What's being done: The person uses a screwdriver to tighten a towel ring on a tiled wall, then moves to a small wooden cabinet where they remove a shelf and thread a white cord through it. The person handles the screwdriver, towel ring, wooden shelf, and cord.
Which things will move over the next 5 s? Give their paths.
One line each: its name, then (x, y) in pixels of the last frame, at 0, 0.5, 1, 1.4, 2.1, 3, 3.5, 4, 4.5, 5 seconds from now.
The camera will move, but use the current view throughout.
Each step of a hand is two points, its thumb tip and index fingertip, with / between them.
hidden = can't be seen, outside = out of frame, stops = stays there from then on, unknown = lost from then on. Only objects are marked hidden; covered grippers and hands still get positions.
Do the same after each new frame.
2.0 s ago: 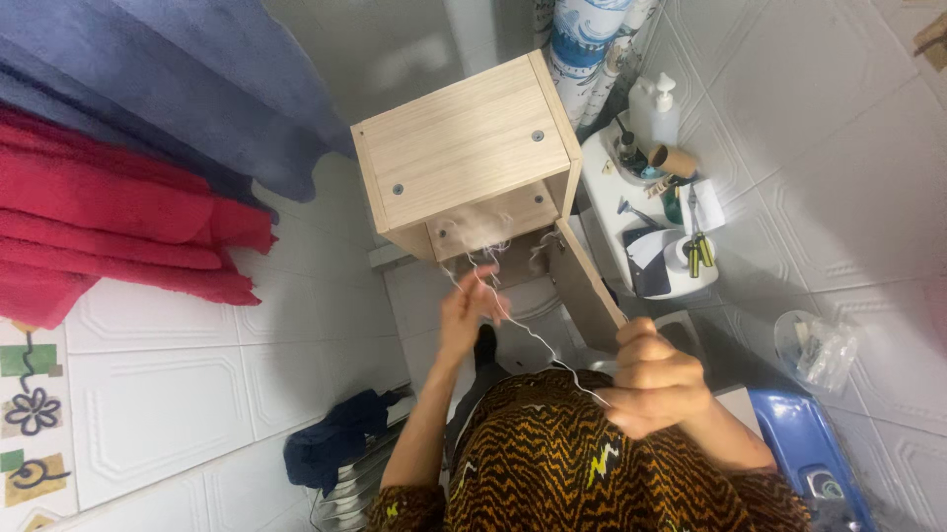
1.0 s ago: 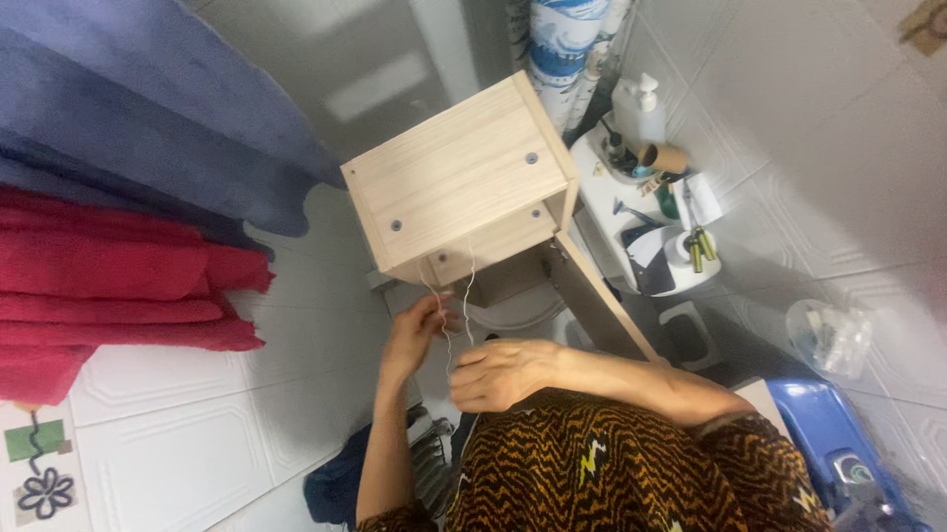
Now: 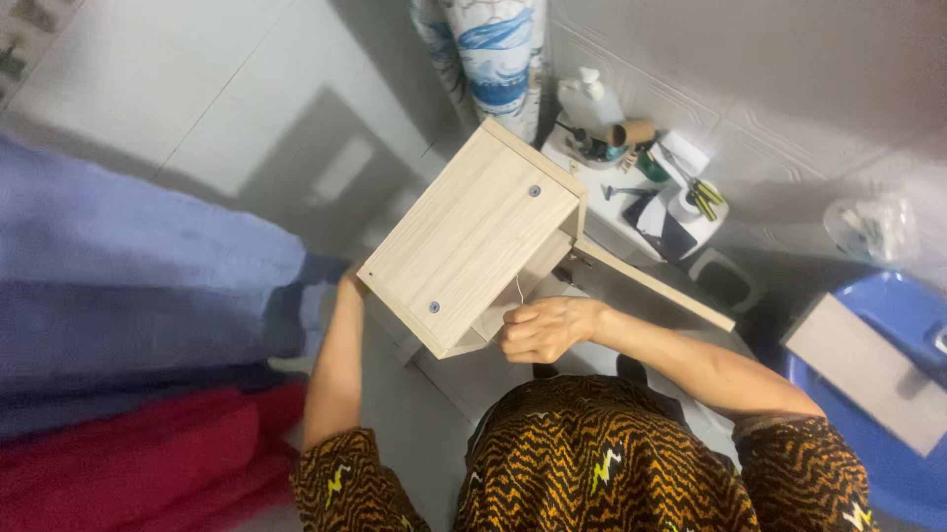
white cord: (519, 288) (536, 281) (331, 118) (414, 196) (408, 232) (382, 219) (551, 295) (538, 315) (364, 250) (372, 309)
left hand: (396, 247)/(404, 261) (386, 248)/(391, 242) (388, 212)/(373, 216) (469, 278)/(464, 261) (513, 308)/(487, 285) (379, 196)/(356, 192) (392, 199)/(374, 206) (382, 185)/(343, 205) (454, 262)/(437, 230) (496, 281)/(485, 273)
right hand: (516, 345)/(520, 345) (515, 328)/(517, 325) (516, 317)/(520, 311) (506, 321)/(520, 291) (515, 306)/(508, 287) (577, 313)/(593, 312) (598, 332)/(624, 332) (607, 363)/(641, 371) (587, 355)/(642, 360) (504, 316)/(549, 315)

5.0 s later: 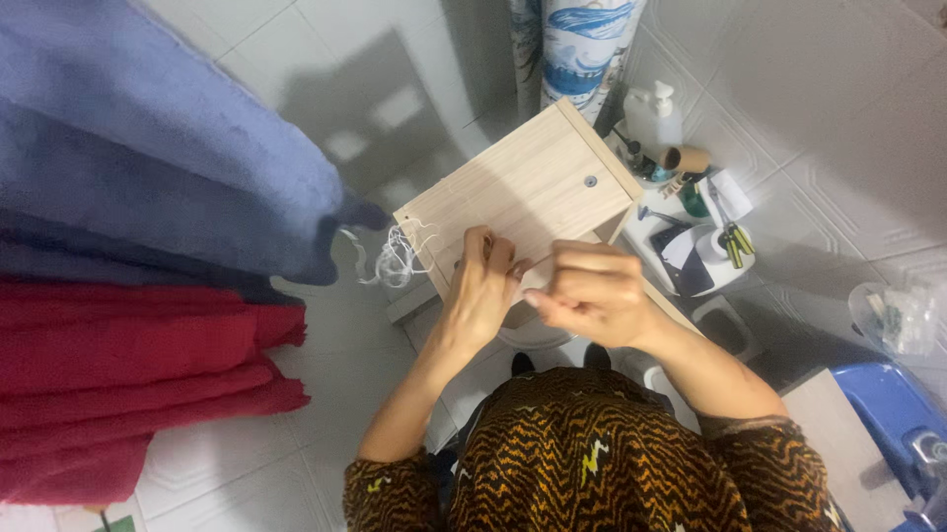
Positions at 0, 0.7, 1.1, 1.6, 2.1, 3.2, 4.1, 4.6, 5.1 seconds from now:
white cord: (400, 254) (410, 259) (403, 265) (398, 273) (400, 266) (419, 182) (413, 188) (366, 220) (357, 241)
left hand: (522, 264)/(513, 253) (513, 256)/(510, 253) (512, 257)/(507, 249) (511, 252)/(500, 255) (514, 252)/(490, 237) (518, 230)/(496, 188) (525, 234)/(506, 175) (516, 241)/(488, 189) (514, 236)/(498, 206)
right hand: (531, 296)/(574, 308) (586, 256)/(588, 250) (568, 273)/(561, 280) (529, 213)/(524, 203) (543, 137)/(492, 124) (520, 179)/(498, 170) (519, 193)/(506, 165) (520, 182)/(518, 172) (516, 165)/(516, 157)

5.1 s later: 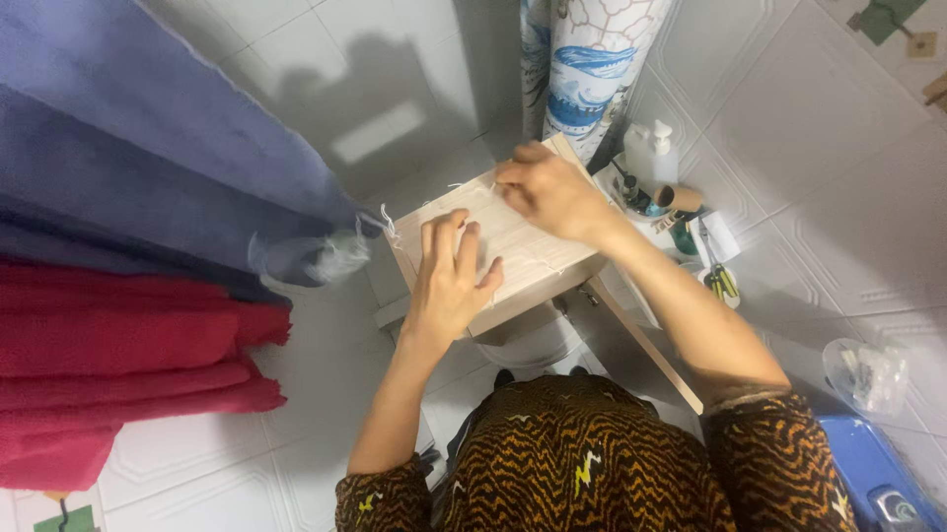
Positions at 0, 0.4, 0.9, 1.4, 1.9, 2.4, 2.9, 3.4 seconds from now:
white cord: (340, 254) (400, 185) (369, 256) (371, 268) (371, 266) (371, 263) (379, 267) (384, 275)
left hand: (495, 263)/(482, 232) (506, 249)/(496, 247) (507, 249)/(497, 247) (509, 249)/(488, 247) (506, 244)/(485, 244) (512, 250)/(508, 217) (517, 252)/(515, 238) (494, 252)/(505, 239)
right hand: (503, 194)/(505, 185) (533, 227)/(523, 215) (543, 231)/(518, 224) (533, 239)/(519, 217) (519, 263)/(510, 236) (511, 252)/(517, 242) (503, 258)/(515, 249) (494, 257)/(509, 246)

